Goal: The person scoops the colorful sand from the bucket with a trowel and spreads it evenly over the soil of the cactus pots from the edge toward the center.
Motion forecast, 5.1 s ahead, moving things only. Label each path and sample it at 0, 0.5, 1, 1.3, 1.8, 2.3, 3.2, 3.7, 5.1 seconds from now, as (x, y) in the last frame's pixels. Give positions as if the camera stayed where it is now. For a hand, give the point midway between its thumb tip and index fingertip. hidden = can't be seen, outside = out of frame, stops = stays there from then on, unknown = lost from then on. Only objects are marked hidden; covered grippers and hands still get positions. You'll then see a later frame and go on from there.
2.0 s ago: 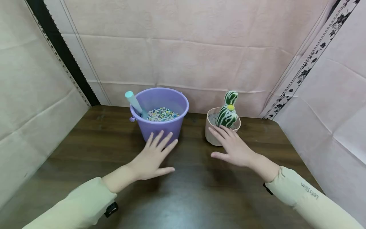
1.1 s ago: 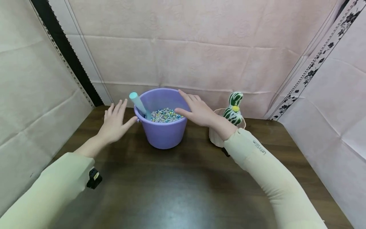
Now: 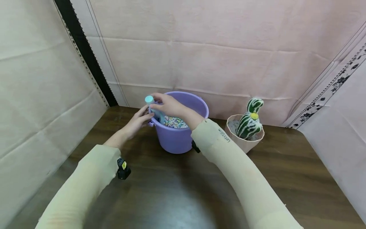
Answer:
light blue trowel: (156, 111) (168, 107) (176, 105) (177, 106) (191, 108) (186, 113) (184, 112) (182, 110) (205, 99)
right hand: (147, 101) (167, 93) (176, 92) (178, 93) (194, 95) (190, 101) (192, 100) (194, 99) (224, 91)

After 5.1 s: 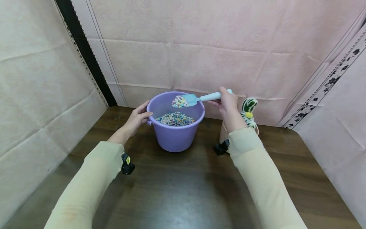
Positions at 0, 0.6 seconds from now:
light blue trowel: (201, 99) (226, 90)
left hand: (149, 106) (158, 92)
right hand: (219, 91) (247, 83)

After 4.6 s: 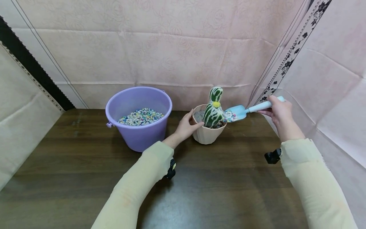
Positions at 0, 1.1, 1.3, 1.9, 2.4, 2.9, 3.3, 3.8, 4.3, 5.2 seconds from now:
light blue trowel: (252, 109) (249, 101) (247, 99) (250, 99) (270, 82) (233, 72) (201, 78) (177, 93) (161, 106) (152, 110)
right hand: (268, 98) (263, 91) (258, 88) (264, 89) (293, 74) (256, 64) (219, 67) (191, 80) (163, 94) (156, 98)

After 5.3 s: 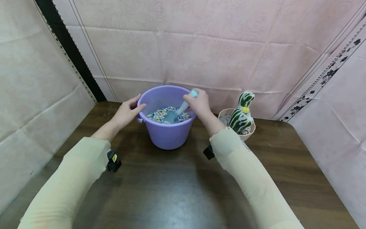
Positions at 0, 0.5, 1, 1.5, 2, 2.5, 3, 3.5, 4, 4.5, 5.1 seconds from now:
light blue trowel: (180, 110) (172, 108) (173, 103) (179, 100) (188, 97) (204, 89) (235, 82) (275, 85) (294, 95) (303, 103) (303, 111)
left hand: (142, 98) (141, 99) (141, 99) (141, 99) (141, 98) (141, 99) (150, 84) (196, 84) (225, 97) (228, 113) (223, 119)
right hand: (186, 98) (185, 95) (187, 92) (197, 90) (207, 88) (226, 82) (258, 75) (299, 79) (319, 91) (326, 100) (327, 108)

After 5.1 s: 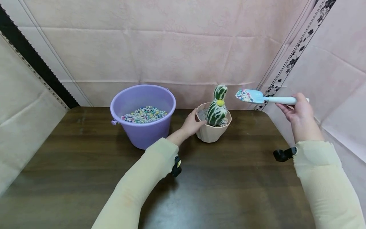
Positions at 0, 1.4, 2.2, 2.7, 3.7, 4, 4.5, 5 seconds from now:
light blue trowel: (271, 99) (254, 106) (253, 106) (253, 105) (253, 104) (252, 103) (252, 102) (250, 99)
right hand: (290, 95) (273, 100) (271, 98) (271, 98) (271, 95) (269, 94) (269, 93) (265, 89)

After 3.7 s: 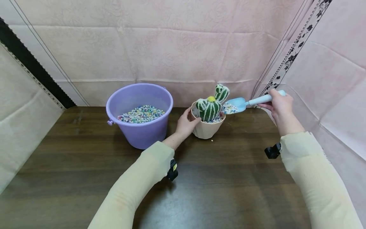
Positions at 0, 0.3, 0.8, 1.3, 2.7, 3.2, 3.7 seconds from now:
light blue trowel: (252, 102) (250, 101) (250, 100) (249, 97) (247, 95) (258, 91) (255, 68)
left hand: (194, 112) (194, 111) (193, 112) (193, 111) (193, 110) (193, 108) (177, 85)
right hand: (269, 92) (268, 92) (268, 90) (264, 87) (257, 85) (275, 81) (278, 61)

